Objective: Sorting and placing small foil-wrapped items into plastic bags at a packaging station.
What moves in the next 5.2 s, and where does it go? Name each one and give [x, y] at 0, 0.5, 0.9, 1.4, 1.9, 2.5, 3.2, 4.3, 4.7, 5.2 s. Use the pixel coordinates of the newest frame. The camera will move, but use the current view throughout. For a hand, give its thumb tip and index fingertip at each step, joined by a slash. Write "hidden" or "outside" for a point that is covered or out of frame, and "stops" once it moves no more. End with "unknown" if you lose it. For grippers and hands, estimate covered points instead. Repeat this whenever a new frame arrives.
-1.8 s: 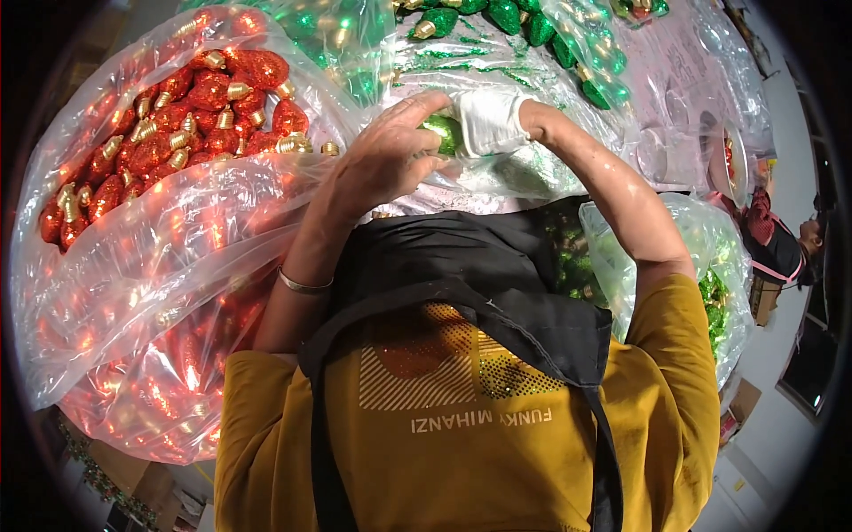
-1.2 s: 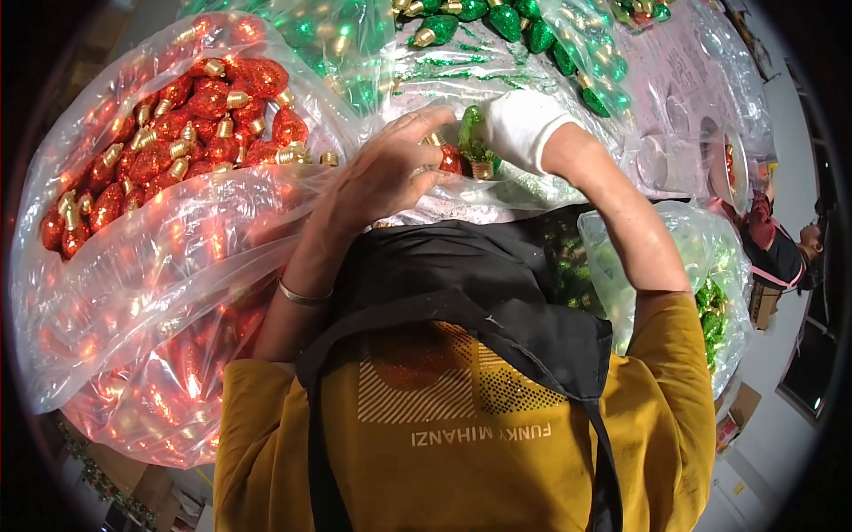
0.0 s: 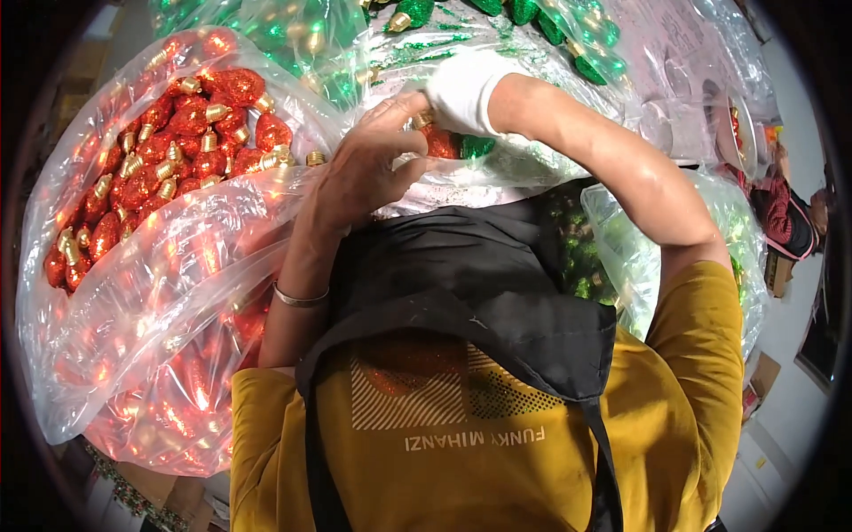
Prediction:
clear plastic tub: [450, 141] [439, 143] [431, 146] [443, 149] [433, 151] [429, 130] [433, 137] [445, 143] [435, 125] [434, 114]
red glitter bulb: [439, 141] [439, 141] [439, 141] [439, 141] [439, 141] [431, 118] [437, 142] [425, 108] stops
left hand: [426, 165]/[420, 153] [420, 152]/[422, 141] [426, 151]/[421, 133] [426, 158]/[419, 139] [426, 156]/[416, 141] [417, 153]/[412, 144] [421, 155]/[421, 146] [414, 164]/[421, 157] [457, 177]/[464, 153] [449, 171]/[447, 158]
right hand: [447, 104]/[445, 105] [423, 124]/[409, 116] [435, 149]/[409, 133] [423, 155]/[401, 142] [438, 143]/[430, 129] [472, 99]/[482, 91] [450, 153]/[462, 141] [487, 154]/[486, 142] [469, 157]/[463, 146] [465, 134]/[459, 122]

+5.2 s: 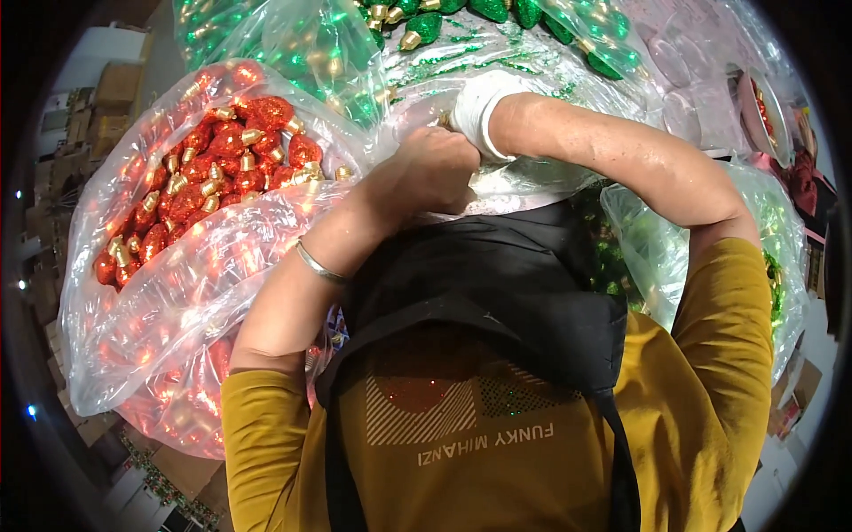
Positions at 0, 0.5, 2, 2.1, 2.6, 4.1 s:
lime green glitter bulb: [451, 121] [457, 115] [478, 137] stops
left hand: [464, 180]/[462, 167] [459, 162]/[461, 160] [414, 132]/[422, 125] [414, 106]/[416, 97] [314, 42]/[318, 10] [485, 134]/[473, 96]
right hand: [479, 143]/[473, 131] [472, 123]/[476, 119] [730, 213]/[739, 200] [761, 262]/[769, 259] [728, 259]/[738, 240] [539, 189]/[495, 162]

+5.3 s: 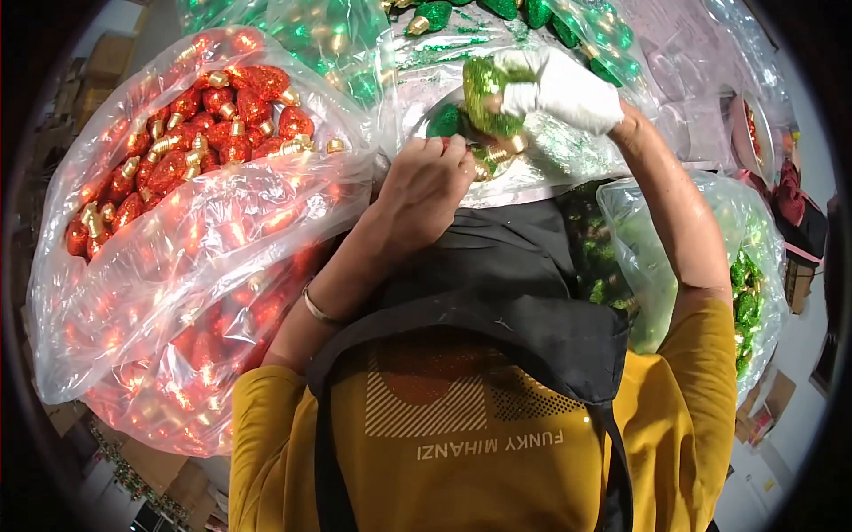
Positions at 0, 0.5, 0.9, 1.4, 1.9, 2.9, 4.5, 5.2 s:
clear plastic tub: [473, 138] [464, 131] [462, 124] [453, 126] [461, 133] [449, 113] [441, 117] [480, 129]
lime green glitter bulb: [490, 100] [501, 90] [482, 107] [477, 103] [482, 94] [443, 92] [440, 86] [441, 96]
left hand: [453, 185]/[468, 159] [445, 180]/[461, 160] [454, 173]/[463, 163] [450, 170]/[469, 155] [452, 179]/[455, 173] [448, 160]/[450, 144] [469, 156]/[458, 115] [487, 150]/[500, 103]
right hand: [491, 111]/[477, 90] [498, 104]/[495, 69] [484, 116]/[482, 76] [488, 117]/[476, 79] [471, 99]/[495, 70] [531, 72]/[524, 74] [475, 100]/[479, 99] [790, 302]/[798, 294]

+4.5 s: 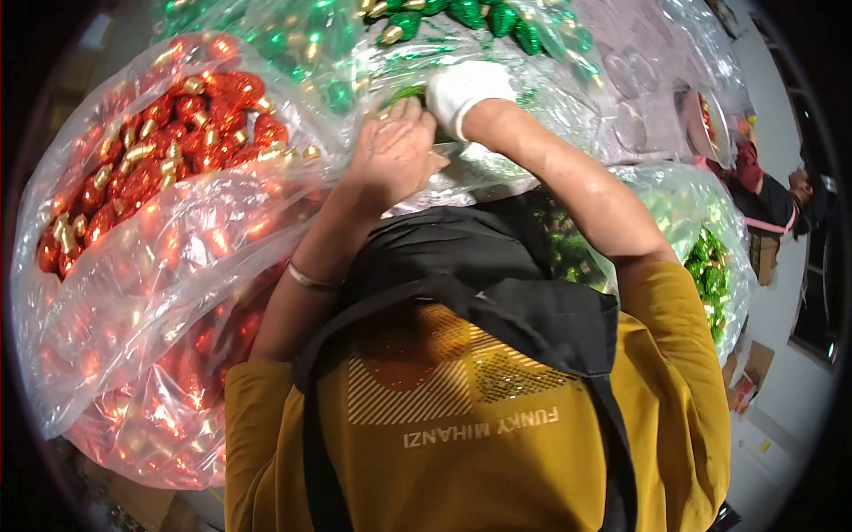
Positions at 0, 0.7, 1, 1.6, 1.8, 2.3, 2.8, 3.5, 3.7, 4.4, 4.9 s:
clear plastic tub: [415, 122] [458, 131] [417, 138] [439, 142] [439, 142] [439, 142] [439, 142] [439, 142] [439, 142] [429, 160] [461, 142]
red glitter bulb: hidden hidden hidden hidden [269, 18] [451, 114] [463, 110] [440, 117] [426, 123] [437, 118] [454, 116]
lime green glitter bulb: hidden hidden hidden hidden [644, 157] [468, 201] [511, 186] [505, 79] [467, 133] [471, 126] [493, 108]
left hand: [438, 160]/[426, 121] [454, 153]/[464, 107] [457, 154]/[448, 120] [250, 87]/[225, 89] [284, 35]/[259, 9] [427, 105]/[465, 79] [451, 126]/[484, 88] [434, 141]/[444, 104] [425, 135]/[436, 107] [413, 132]/[446, 94] [428, 130]/[442, 95]
right hand: [440, 107]/[443, 105] [754, 261]/[761, 253] [709, 214]/[709, 206] [711, 200]/[720, 200] [637, 189]/[632, 141] [474, 219]/[463, 192] [517, 208]/[492, 192] [515, 91]/[486, 77] [470, 108]/[467, 98] [450, 137]/[475, 107] [488, 103]/[497, 87]

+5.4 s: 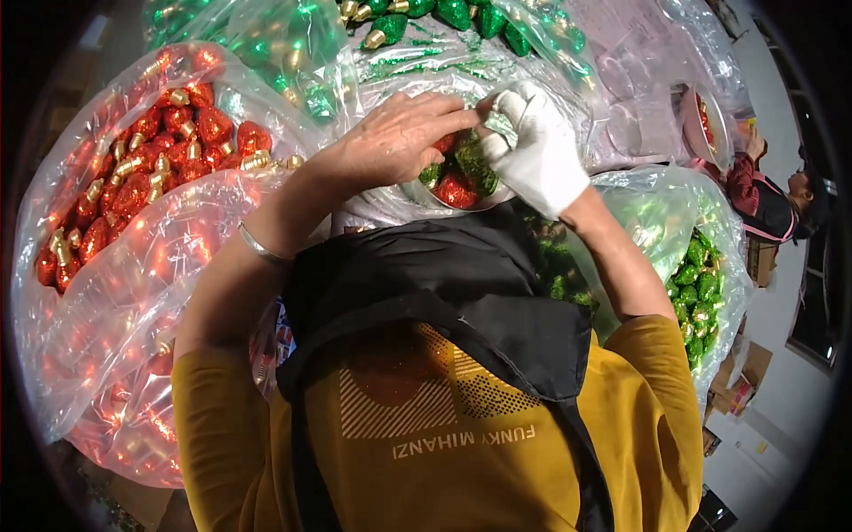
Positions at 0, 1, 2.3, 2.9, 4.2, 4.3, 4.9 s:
clear plastic tub: [459, 166] [457, 126] [438, 142] [433, 153] [428, 139] [429, 133] [429, 113]
red glitter bulb: [446, 140] [430, 97] [426, 109] hidden hidden [401, 73] [401, 73]
lime green glitter bulb: [475, 162] [459, 109] stops
dark green glitter bulb: hidden hidden hidden [435, 130] [417, 138] [420, 137] [428, 126]
left hand: [434, 154]/[465, 122] [408, 135]/[458, 107] [401, 135]/[451, 108] [398, 125]/[449, 88] [420, 128]/[432, 95] [418, 140]/[429, 107] [425, 142]/[443, 104]
right hand: [486, 127]/[489, 111] [403, 159]/[389, 155] [577, 72]/[574, 54] [441, 175]/[428, 88] [443, 155]/[435, 121] [450, 151]/[452, 127] [456, 157]/[457, 148]

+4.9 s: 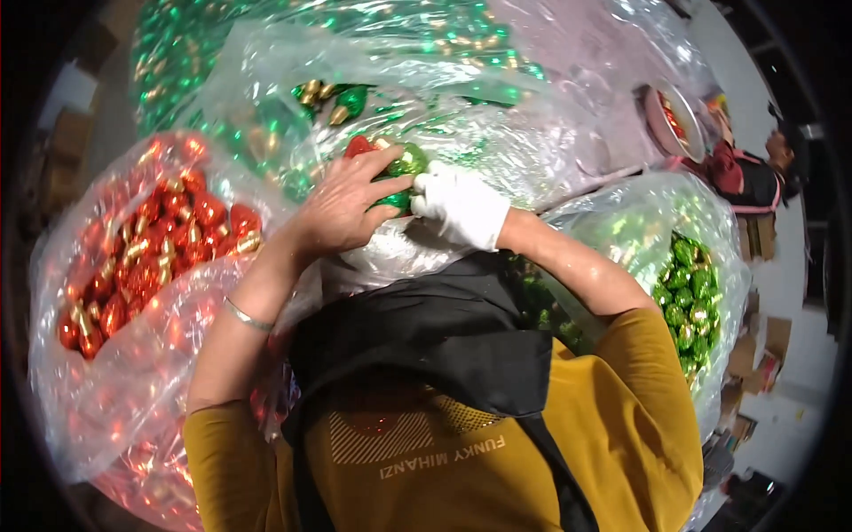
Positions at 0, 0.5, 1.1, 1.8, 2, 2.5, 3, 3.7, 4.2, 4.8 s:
clear plastic tub: [393, 184] [556, 130] [543, 24] [549, 18] stops
clear plastic tub: hidden hidden hidden [562, 99] [440, 196] [410, 187] stops
plastic bag of red bulbs: [146, 313] [146, 313] [146, 313] [165, 356] [168, 362] [152, 339] stops
plastic bag of dark green bulbs: [339, 73] [339, 73] [339, 73] [339, 73] [339, 73] [316, 73] [301, 36] [308, 65] [340, 71] [330, 77]
left hand: [392, 211]/[403, 174] [447, 179]/[460, 116] [162, 259]/[155, 252] [267, 346]/[260, 338] [265, 391]/[259, 387] [345, 135]/[344, 125] [303, 95]/[289, 80] [235, 75]/[231, 62] [275, 50]/[280, 22] [302, 67]/[311, 39]
right hand: [424, 219]/[424, 210] [624, 131]/[620, 108] [558, 16]/[560, 13] [594, 84]/[590, 79] [453, 188]/[459, 180] [418, 87]/[424, 96] [450, 130]/[453, 138] outside [420, 8]/[416, 9] [405, 35]/[395, 19]

